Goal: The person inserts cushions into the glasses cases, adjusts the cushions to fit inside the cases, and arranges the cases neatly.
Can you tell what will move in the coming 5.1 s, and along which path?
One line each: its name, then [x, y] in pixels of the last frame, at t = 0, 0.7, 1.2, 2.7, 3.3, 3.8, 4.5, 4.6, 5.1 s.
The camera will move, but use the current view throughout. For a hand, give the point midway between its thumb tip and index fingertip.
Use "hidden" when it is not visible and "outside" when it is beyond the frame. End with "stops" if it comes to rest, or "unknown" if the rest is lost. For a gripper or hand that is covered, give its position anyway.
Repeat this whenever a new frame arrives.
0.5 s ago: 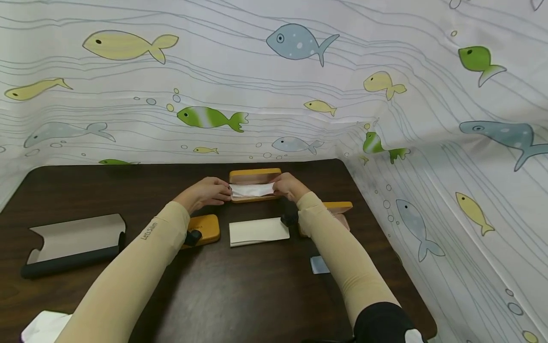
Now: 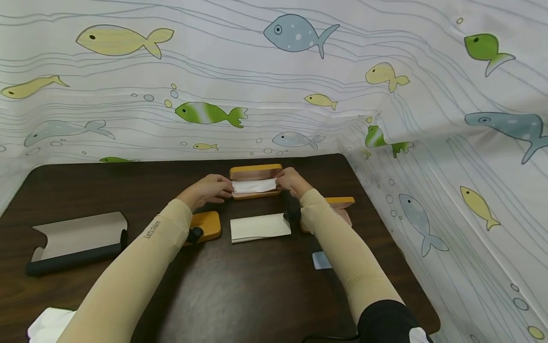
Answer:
left hand: [226, 187] [224, 185] [220, 175] [232, 184] [233, 196] [232, 194] [241, 209] [245, 216] [281, 245]
right hand: [270, 181] [272, 179] [279, 174] [272, 181] [270, 190] [270, 191] [268, 199] [269, 203] [304, 230]

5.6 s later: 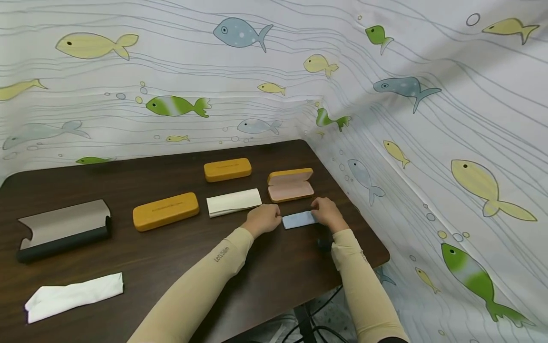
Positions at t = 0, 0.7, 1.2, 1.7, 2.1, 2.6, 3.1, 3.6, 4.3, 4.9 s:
light blue folded cloth: [299, 219] [303, 218] [302, 217] [301, 211] [296, 211] [295, 200] [289, 188] stops
left hand: [276, 218] [281, 220] [280, 223] [280, 212] [274, 210] [272, 198] [264, 185] [262, 184] [265, 187] [260, 180]
right hand: [309, 210] [314, 216] [314, 212] [310, 206] [307, 205] [306, 194] [301, 184] [302, 183] [304, 180] [312, 174]

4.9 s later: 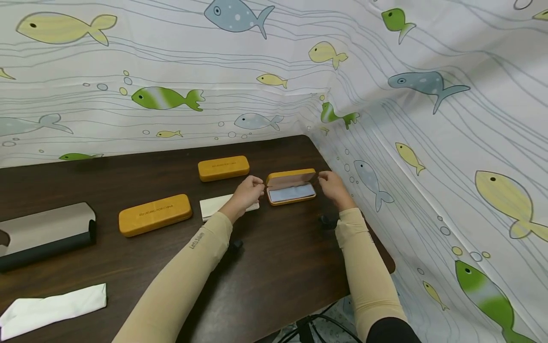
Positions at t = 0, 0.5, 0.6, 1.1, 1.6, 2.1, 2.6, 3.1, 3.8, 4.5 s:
left hand: [259, 184] [267, 180] [267, 181] [267, 184] [269, 192] [270, 203] [264, 207] [238, 221] [127, 249] [8, 283]
right hand: [315, 176] [309, 174] [310, 175] [311, 180] [313, 188] [309, 198] [306, 199] [282, 197] [183, 220] [110, 265]

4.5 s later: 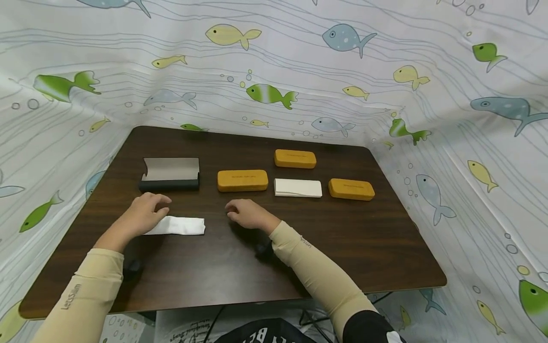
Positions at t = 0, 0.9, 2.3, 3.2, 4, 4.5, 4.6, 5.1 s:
long white folded cloth: [174, 226] [174, 226] [182, 214] [183, 210] [179, 193] [171, 180] [170, 179] [166, 174]
left hand: [162, 206] [148, 224] [156, 210] [155, 203] [149, 185] unknown
right hand: [220, 212] [193, 226] [196, 212] [199, 209] [196, 191] [189, 178] [187, 176] [182, 172]

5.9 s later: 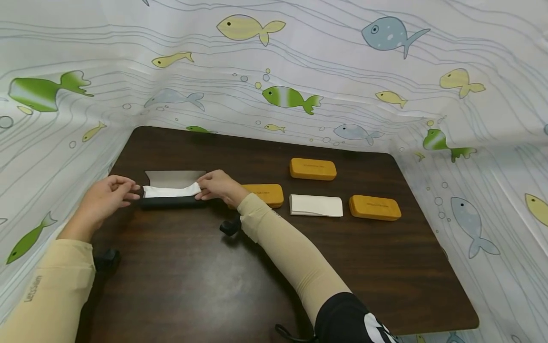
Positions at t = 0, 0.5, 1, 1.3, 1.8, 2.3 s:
left hand: [126, 183] [144, 189] [150, 190] [147, 175] [149, 177] [144, 209]
right hand: [190, 184] [193, 180] [192, 179] [196, 169] [191, 177] [194, 205]

